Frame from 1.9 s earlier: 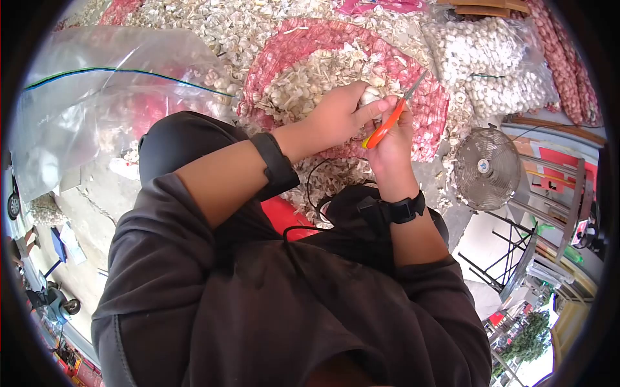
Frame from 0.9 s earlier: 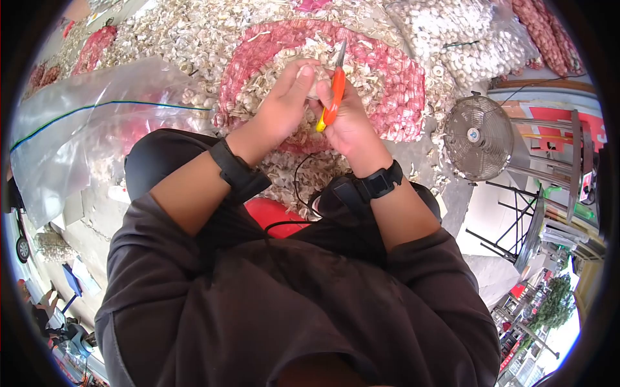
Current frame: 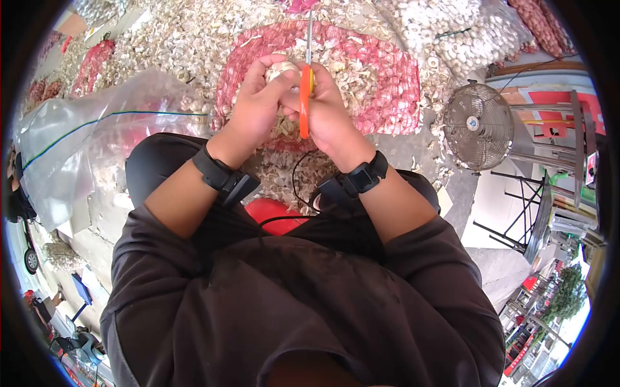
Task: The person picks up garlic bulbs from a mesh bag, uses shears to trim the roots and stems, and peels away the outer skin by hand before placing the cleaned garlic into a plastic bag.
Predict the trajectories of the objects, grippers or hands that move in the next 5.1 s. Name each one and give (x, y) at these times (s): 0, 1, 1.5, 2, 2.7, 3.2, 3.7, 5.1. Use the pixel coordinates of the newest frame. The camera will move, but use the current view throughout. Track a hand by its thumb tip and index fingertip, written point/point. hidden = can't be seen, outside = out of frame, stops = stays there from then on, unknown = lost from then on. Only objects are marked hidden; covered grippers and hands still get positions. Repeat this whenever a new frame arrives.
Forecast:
orange and yellow shears: (307, 77) (304, 78) (298, 89) (299, 94) (307, 95) (300, 93) (315, 96) (308, 86)
clear plastic bag with green stripe: (107, 140) (101, 147) (144, 138) (141, 180) (155, 156) (124, 163) (154, 153) (148, 164)
left hand: (285, 72)/(287, 59) (25, 184)/(32, 175) (55, 156)/(74, 127) (170, 213)/(176, 216) (161, 204)/(160, 206) (127, 162)/(122, 156) (187, 118)/(186, 111) (173, 180)/(182, 184)
right hand: (283, 91)/(296, 72) (285, 75)/(295, 76) (283, 84)/(291, 86) (283, 94)/(291, 95) (293, 87)/(302, 90) (283, 94)/(295, 91) (300, 96)/(311, 95) (292, 89)/(303, 78)

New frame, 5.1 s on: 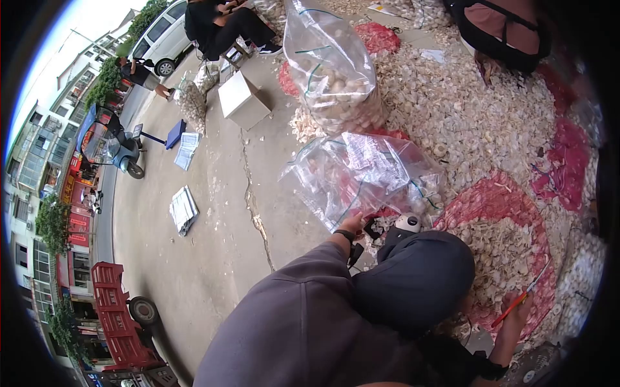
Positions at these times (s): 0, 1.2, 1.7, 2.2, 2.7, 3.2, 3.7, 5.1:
orange and yellow shears: (521, 297) (509, 292) (494, 297) (509, 307) (520, 334) (552, 334) hidden (492, 290)
clear plastic bag with green stripe: (358, 176) (375, 140) (387, 177) (399, 167) (367, 171) (396, 160) (380, 103) (380, 103)
left hand: (362, 212)/(364, 223) (440, 261)/(458, 247) (446, 339)/(453, 332) (459, 301)/(460, 294) (470, 329)/(483, 311) (475, 356)/(473, 348) (510, 262)/(513, 258) (491, 275)/(504, 261)
right hand: (517, 292)/(523, 285) (487, 308)/(516, 285) (475, 340)/(515, 307) (488, 355)/(518, 331) outside/(521, 373) unknown

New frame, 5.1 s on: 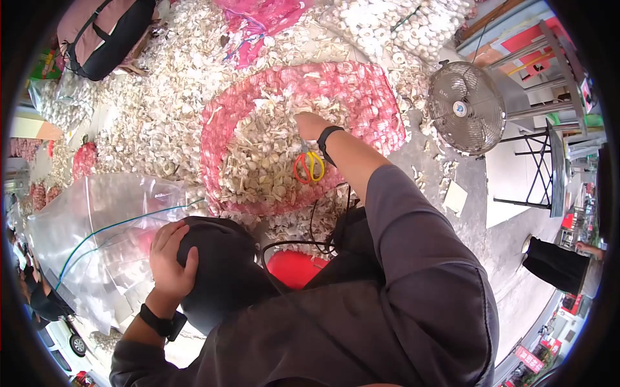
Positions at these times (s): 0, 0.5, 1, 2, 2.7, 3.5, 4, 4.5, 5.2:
left hand: (192, 251)/(185, 230) (175, 239)/(172, 219) (175, 234)/(173, 216) (174, 232)/(172, 218) (181, 225)/(180, 210) (178, 228)/(176, 215) (178, 233)/(178, 219) (178, 242)/(177, 227) (180, 251)/(179, 234)
right hand: (302, 130)/(301, 125) (288, 91)/(295, 80) (300, 89)/(304, 94) (280, 91)/(297, 85) (282, 90)/(293, 85) (270, 93)/(280, 88) (268, 108)/(272, 101) (272, 131)/(271, 125) (300, 176)/(309, 171)

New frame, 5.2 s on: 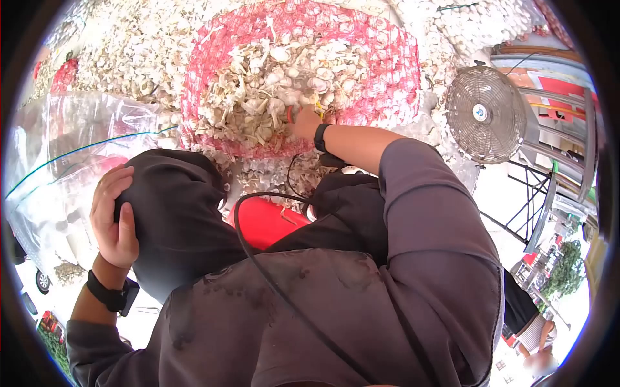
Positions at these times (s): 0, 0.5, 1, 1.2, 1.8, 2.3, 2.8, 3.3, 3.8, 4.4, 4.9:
orange and yellow shears: (304, 113) (306, 114) (304, 106) (307, 100) (288, 63) (302, 65) (85, 295) (159, 277) (138, 192) (162, 203) (250, 114)
purple-tinged garlic bulb: hidden hidden hidden hidden hidden hidden (140, 194) (155, 178) (129, 127) (143, 126) (170, 104)
left hand: (126, 204)/(129, 179) (118, 211)/(120, 186) (115, 215)/(117, 190) (115, 207)/(118, 183) (112, 200)/(116, 178) (108, 201)/(111, 180) (116, 248)/(75, 191) (166, 196)/(159, 148) (101, 119)/(117, 97) (112, 115)/(125, 81) (186, 110)/(178, 65)
right hand: (292, 122)/(304, 119) (309, 108)/(325, 89) (311, 98)/(306, 102) (301, 110)/(310, 106) (292, 73)/(301, 61) (299, 71)/(311, 57) (134, 198)/(146, 133) (175, 193)/(189, 133) (181, 179)/(182, 94) (187, 178)/(200, 124) (241, 101)/(268, 69)

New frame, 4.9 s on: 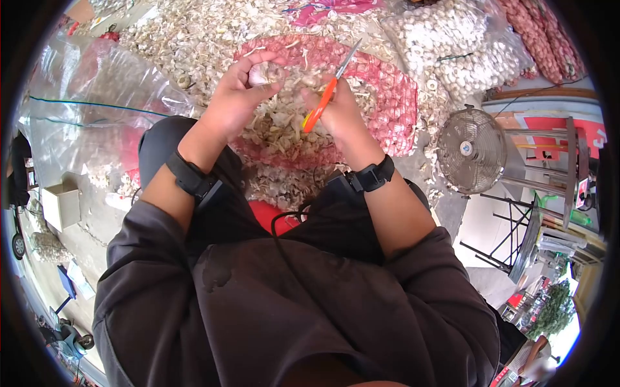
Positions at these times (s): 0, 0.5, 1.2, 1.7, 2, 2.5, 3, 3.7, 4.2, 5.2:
orange and yellow shears: (331, 87) (336, 124) stops
purple-tinged garlic bulb: (262, 75) (268, 85) (284, 112) (283, 107) (284, 108) (278, 119) (293, 99) (284, 115) (278, 101) (276, 118)
left hand: (274, 82)/(274, 54) (287, 97)/(284, 71) (275, 83)/(293, 88) (273, 74)/(293, 85) (277, 79)/(293, 90) (280, 84)/(296, 89) (291, 95)/(295, 92) (271, 98)/(284, 106) (268, 88)/(280, 91) (274, 131)/(266, 114)
right hand: (304, 92)/(321, 79) (303, 87)/(309, 79) (294, 92)/(276, 100) (293, 92)/(279, 95) (275, 110)/(274, 98) (286, 106)/(274, 109) (296, 93)/(294, 90) (300, 97)/(290, 108) (274, 106)/(279, 86) (262, 142)/(268, 104)

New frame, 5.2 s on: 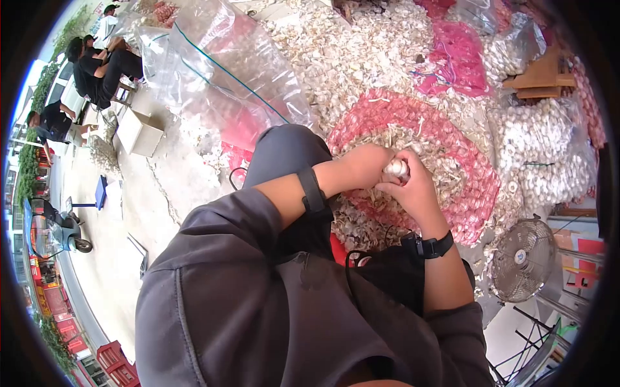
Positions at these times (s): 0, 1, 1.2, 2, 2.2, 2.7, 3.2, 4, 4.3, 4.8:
orange and yellow shears: (430, 195) (430, 195) (430, 195) (430, 195) (430, 195) (430, 195) (422, 184) (422, 188) (436, 183) (477, 177)
clear plastic bag with green stripe: (232, 82) (242, 84) (299, 83) (338, 131) (255, 94) (213, 149) stops
purple-tinged garlic bulb: (396, 171) (398, 164) (394, 189) (370, 151) hidden hidden hidden hidden hidden hidden
small white garlic bulb: hidden hidden hidden hidden hidden hidden hidden (405, 134) (406, 132) (436, 155)
left hand: (390, 181)/(388, 164) (203, 85)/(206, 87) (293, 118)/(294, 116) (276, 148)/(286, 154) (144, 96)/(157, 95) (434, 145)/(433, 141) (405, 153)/(404, 148) (409, 116)/(412, 122) (412, 120)/(415, 123) (435, 153)/(442, 155)
right hand: (379, 185)/(396, 158) (385, 174)/(388, 162) (384, 204)/(374, 182) (361, 178)/(352, 160) (392, 184)/(379, 172) (409, 200)/(412, 195) (413, 195)/(414, 195) (381, 207)/(411, 184) (405, 181)/(412, 190) (442, 160)/(441, 167)

